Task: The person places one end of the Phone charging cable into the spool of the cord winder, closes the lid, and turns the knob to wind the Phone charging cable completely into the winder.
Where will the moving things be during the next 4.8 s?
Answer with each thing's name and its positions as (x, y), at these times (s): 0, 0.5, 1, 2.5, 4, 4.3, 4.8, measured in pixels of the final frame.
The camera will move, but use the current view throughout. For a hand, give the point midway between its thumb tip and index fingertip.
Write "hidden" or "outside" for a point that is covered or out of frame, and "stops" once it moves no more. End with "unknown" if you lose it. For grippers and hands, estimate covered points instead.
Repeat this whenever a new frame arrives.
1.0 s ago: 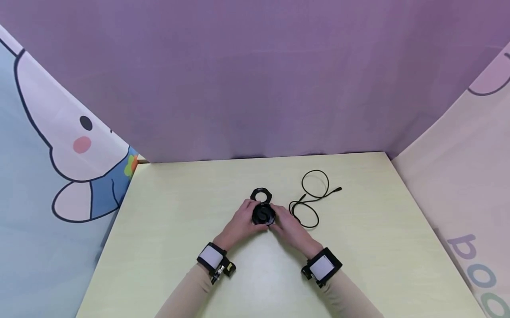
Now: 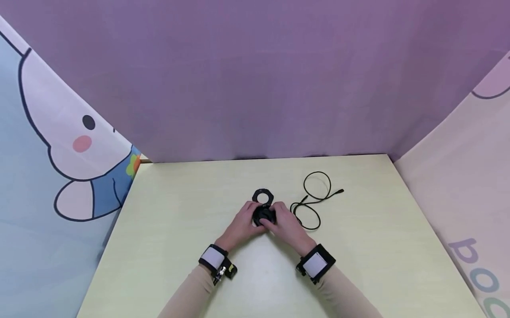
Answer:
right hand: (264, 215) (264, 216) (264, 217) (265, 220) (263, 213) (266, 210) (280, 206)

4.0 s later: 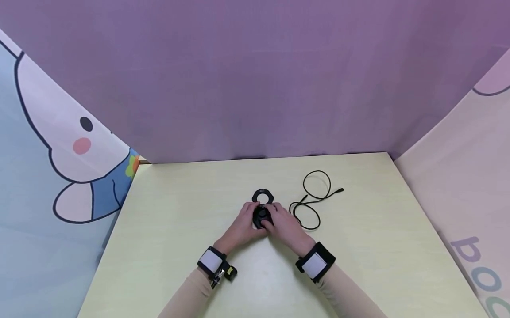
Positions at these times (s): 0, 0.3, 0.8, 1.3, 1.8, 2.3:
black phone charging cable: (315, 201) (315, 201) (315, 201) (315, 200) (316, 190) (326, 175)
left hand: (262, 216) (262, 216) (260, 215) (260, 214) (259, 212) (260, 203)
right hand: (262, 214) (265, 211) (279, 206) (288, 216) (304, 194) (330, 170)

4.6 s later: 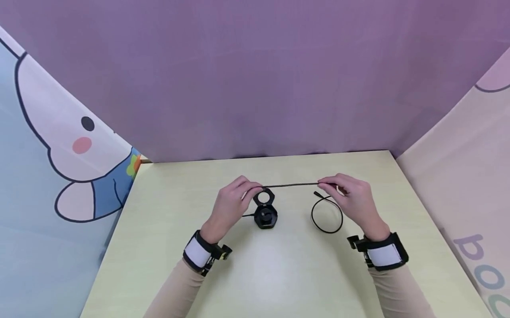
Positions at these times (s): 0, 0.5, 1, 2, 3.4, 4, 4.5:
black phone charging cable: (307, 184) (294, 179) (292, 176) (292, 170) (296, 174) (297, 176) (296, 193)
left hand: (260, 189) (231, 177) (212, 175) (208, 181) (204, 184) (204, 186) (212, 186)
right hand: (316, 186) (328, 185) (345, 184) (367, 167) (385, 166) (387, 170) (368, 182)

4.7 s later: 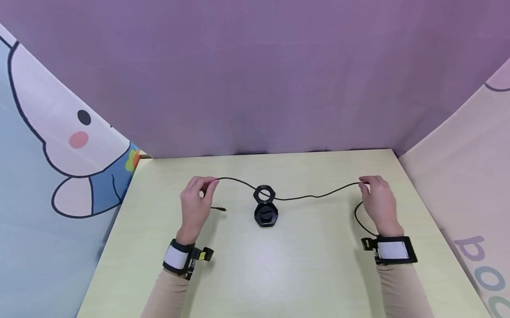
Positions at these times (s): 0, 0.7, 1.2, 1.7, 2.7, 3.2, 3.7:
black phone charging cable: (298, 198) (302, 205) (317, 196) (311, 201) (309, 203) (318, 203) (321, 210)
left hand: (215, 182) (231, 185) (240, 190) (251, 196) (253, 203) (253, 204) (255, 208)
right hand: (360, 182) (311, 183) (278, 190) (258, 196) (262, 196) (276, 196) (279, 203)

